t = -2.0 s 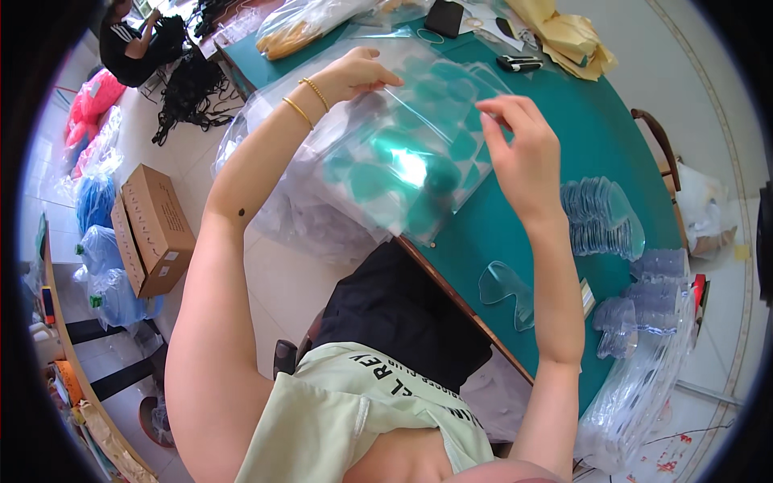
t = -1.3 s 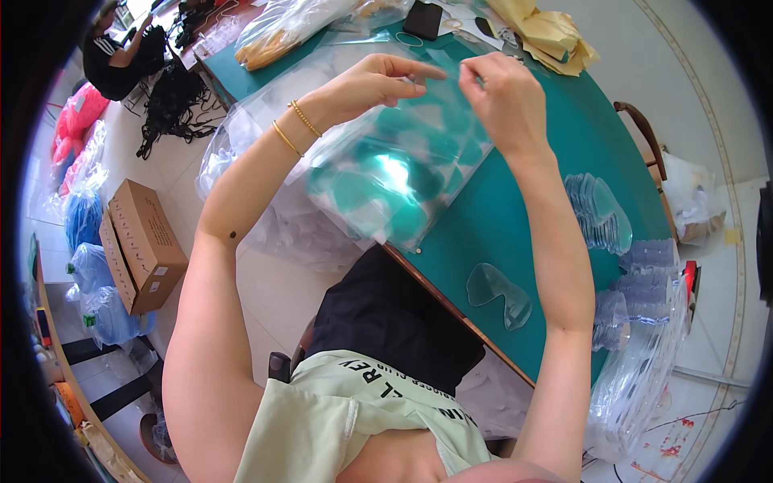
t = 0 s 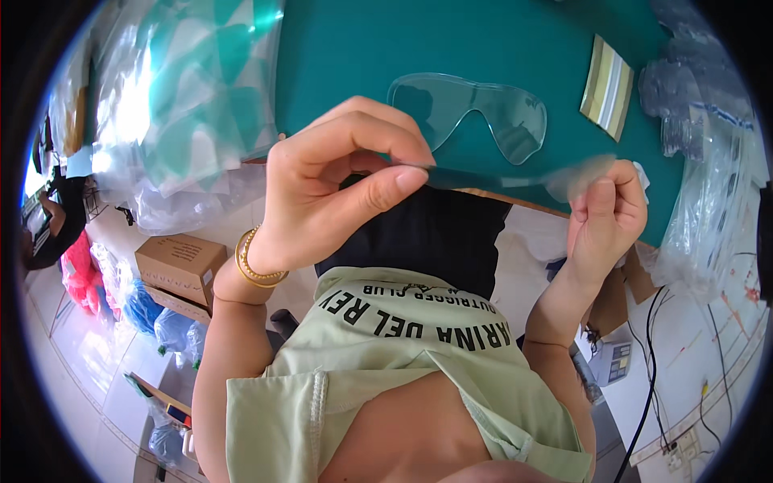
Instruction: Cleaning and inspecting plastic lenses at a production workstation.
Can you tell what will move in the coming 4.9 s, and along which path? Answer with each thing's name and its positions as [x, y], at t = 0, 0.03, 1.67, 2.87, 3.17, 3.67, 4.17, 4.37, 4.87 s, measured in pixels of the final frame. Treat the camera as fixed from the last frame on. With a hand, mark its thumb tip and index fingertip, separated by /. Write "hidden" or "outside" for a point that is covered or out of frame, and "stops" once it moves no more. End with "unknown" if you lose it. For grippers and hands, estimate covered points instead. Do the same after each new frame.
lens-shaped protective film: [513, 180] [517, 167] [472, 107] [470, 102] [475, 105] [482, 119] [462, 101] [413, 106] [394, 115]
shiny striped squeegee card: [606, 88] [606, 88] [606, 88] [595, 147] [567, 137] [546, 117] [558, 107] [472, 81] [438, 81]
left hand: [421, 182]/[424, 159] [421, 181]/[427, 159] [399, 103]/[391, 62] [404, 93]/[395, 56] [419, 94]/[418, 52] [454, 97]/[438, 29] [383, 106]/[368, 52] [386, 109]/[373, 55] [377, 113]/[365, 63]

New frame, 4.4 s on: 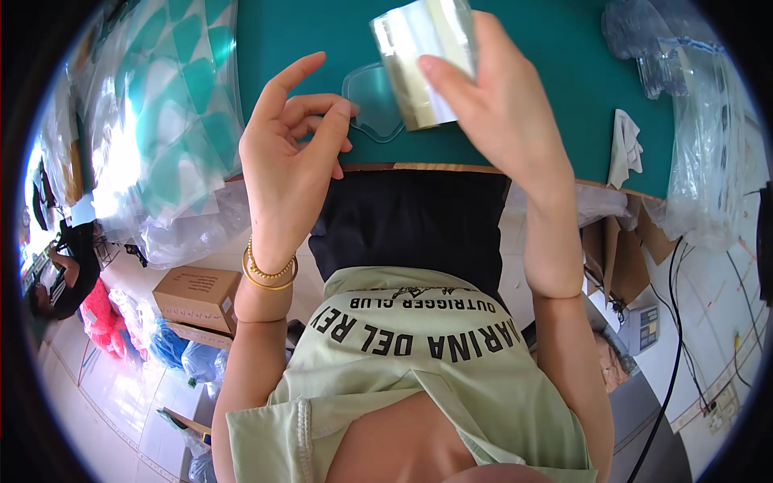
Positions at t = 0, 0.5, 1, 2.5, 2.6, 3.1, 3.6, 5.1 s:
clear goggle lens: [374, 97] [374, 97] [437, 84] hidden hidden hidden hidden hidden
lens-shaped protective film: [372, 99] [355, 112] [437, 84] hidden hidden hidden hidden hidden
shiny striped squeegee card: [425, 63] [395, 70] [551, 16] stops
small white wiping cloth: [624, 147] [624, 147] [624, 147] [618, 153] [605, 145] [381, 80] [479, 101] [625, 144]
translucent film backing sheet: [163, 115] [163, 115] [163, 115] [163, 115] [163, 115] [163, 115] [163, 115] [160, 145]
left hand: [346, 107]/[325, 61] [337, 113]/[319, 70] [391, 91]/[380, 40] [361, 128]/[342, 55] [365, 134]/[349, 61] [363, 136]/[349, 68] [363, 128]/[342, 66] [121, 89]/[129, 78]
right hand: [437, 52]/[464, 37] [394, 87]/[426, 60] [612, 49]/[602, 43] [627, 130]/[630, 115] [615, 121]/[616, 107] [394, 85]/[391, 75] [488, 73]/[504, 80] [146, 105]/[133, 59]

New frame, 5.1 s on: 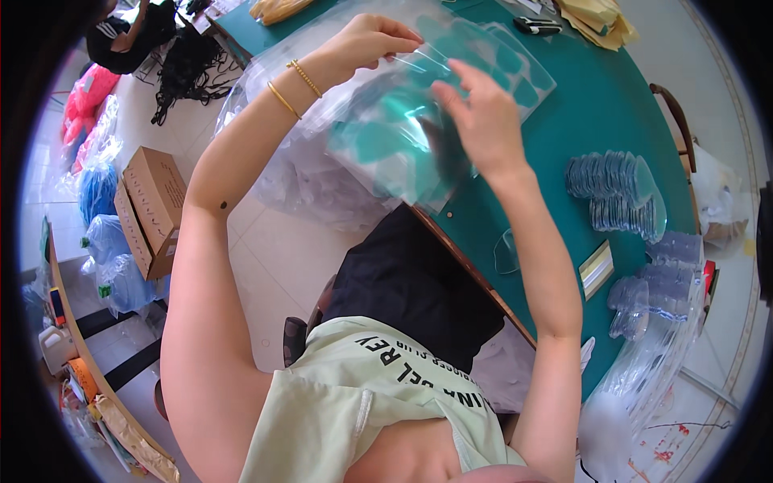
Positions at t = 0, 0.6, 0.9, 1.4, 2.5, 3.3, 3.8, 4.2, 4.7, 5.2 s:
lens-shaped protective film: hidden [548, 33] [567, 93] [561, 292] [528, 266] [531, 263] stops
shiny striped squeegee card: [595, 269] [595, 269] [595, 269] [595, 269] [595, 269] [595, 269] [595, 269] [594, 271] [560, 277] [575, 299]
translucent film backing sheet: [399, 121] [384, 22] hidden hidden hidden hidden hidden hidden hidden hidden
left hand: [419, 50]/[420, 50] [358, 15]/[356, 8] [455, 0]/[467, 10] [522, 273]/[526, 254] [503, 242]/[512, 222] [504, 240]/[514, 214] stops
right hand: [430, 96]/[457, 62] [573, 44]/[576, 52] [603, 95]/[614, 96] [603, 313]/[599, 295] [557, 290]/[549, 297] unknown

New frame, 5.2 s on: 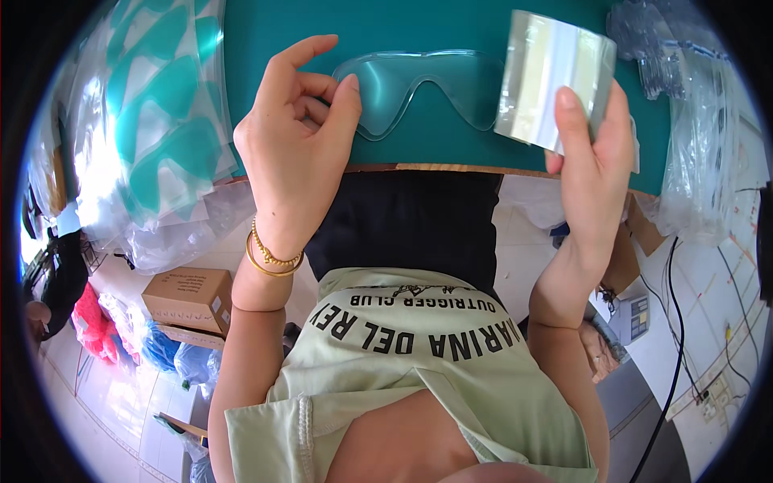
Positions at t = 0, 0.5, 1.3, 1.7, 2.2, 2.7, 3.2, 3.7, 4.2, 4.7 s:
clear goggle lens: [423, 75] [423, 75] [443, 77] [507, 57] hidden hidden hidden hidden hidden hidden
clear goggle lens: hidden hidden hidden [658, 48] [634, 46] [405, 80] stops
lens-shaped protective film: [420, 76] [367, 99] [445, 78] [512, 58] hidden hidden hidden hidden hidden hidden
shiny striped squeegee card: [554, 82] [412, 63] [557, 25] [571, 40] stops
small white wiping cloth: [635, 147] [635, 147] [635, 147] [635, 147] [635, 147] [624, 144] [381, 66] [482, 86] [625, 141] [625, 141]
left hand: [350, 85]/[331, 48] [352, 87]/[331, 51] [402, 100]/[392, 35] [453, 35]/[450, 13] unknown
right hand: [565, 88]/[562, 67] [418, 71]/[436, 39] [565, 24]/[556, 30] [680, 62]/[680, 42] [631, 72]/[632, 47] [628, 135]/[635, 122] [410, 71]/[407, 63] [480, 61]/[498, 70] [647, 102]/[653, 91] [141, 44]/[144, 29]

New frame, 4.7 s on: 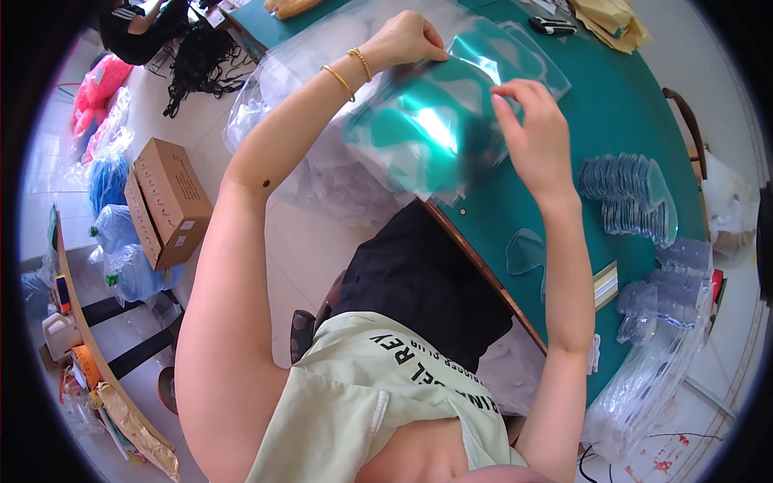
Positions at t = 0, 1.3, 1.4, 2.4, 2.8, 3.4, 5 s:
lens-shaped protective film: hidden hidden hidden [498, 384] [491, 388] [524, 330] [522, 269]
left hand: [443, 56]/[435, 44] [548, 69]/[565, 98] [548, 97]/[564, 122] [504, 329]/[501, 328] [482, 333]/[493, 337] [520, 278]/[524, 275] [512, 234]/[524, 210]
right hand: [500, 100]/[502, 91] [582, 147]/[604, 139] [576, 165]/[597, 157] [541, 373]/[546, 365] [526, 374]/[535, 375] [577, 325]/[570, 328] [564, 291]/[561, 300]

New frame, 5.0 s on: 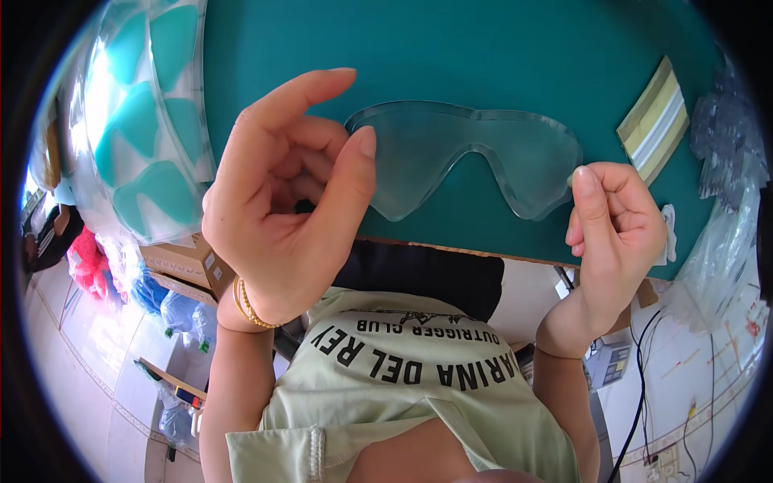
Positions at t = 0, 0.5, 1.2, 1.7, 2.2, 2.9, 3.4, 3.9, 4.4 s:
clear goggle lens: [469, 138] [469, 138] [469, 138] [469, 138] [469, 138] [469, 138] [499, 172] hidden hidden
clear goggle lens: hidden hidden hidden hidden hidden hidden hidden [729, 151] [474, 117]
lens-shaped protective film: [471, 145] [469, 147] [471, 137] [472, 181] [421, 151] [549, 149] [498, 170] hidden hidden
shiny striped squeegee card: [653, 121] [649, 114] [637, 196] [586, 162] [548, 122] [407, 128] [649, 92] stops
left hand: [357, 139]/[338, 75] [355, 141]/[339, 82] [368, 125]/[354, 71] [419, 176]/[395, 73] [348, 155]/[325, 81] [334, 153]/[318, 81] [440, 152]/[443, 109] unknown
right hand: [577, 170]/[576, 186] [651, 126]/[679, 137] [622, 194]/[657, 170] [586, 156]/[610, 126] [545, 111]/[573, 81] [409, 155]/[458, 104] [737, 160]/[729, 140] unknown

